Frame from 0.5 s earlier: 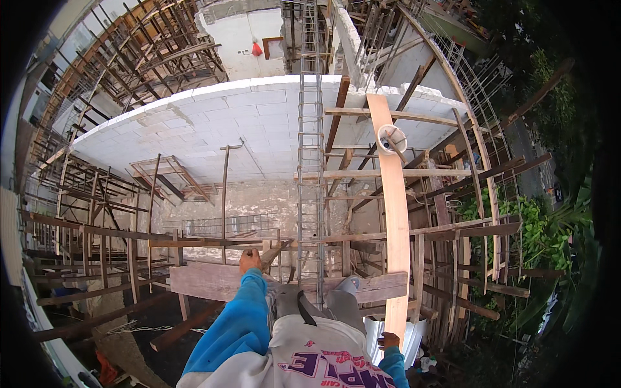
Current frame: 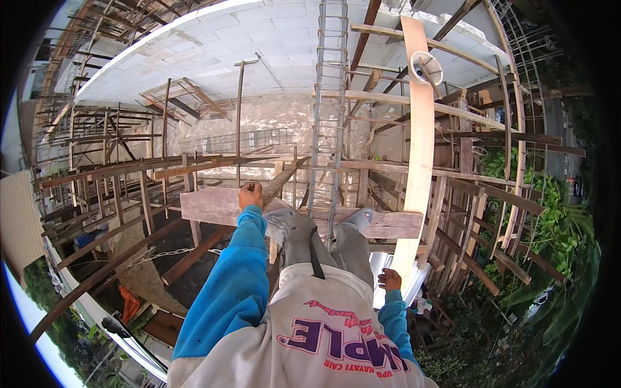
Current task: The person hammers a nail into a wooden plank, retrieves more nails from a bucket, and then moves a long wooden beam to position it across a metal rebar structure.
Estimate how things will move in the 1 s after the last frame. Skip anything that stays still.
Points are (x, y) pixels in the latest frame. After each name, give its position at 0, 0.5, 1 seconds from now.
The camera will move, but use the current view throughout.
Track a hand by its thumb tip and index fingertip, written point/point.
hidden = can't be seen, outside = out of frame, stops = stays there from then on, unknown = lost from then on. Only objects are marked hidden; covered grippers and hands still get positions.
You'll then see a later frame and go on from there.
right hand: (386, 270)/(382, 270) (374, 262)/(371, 263) (358, 252)/(356, 252)

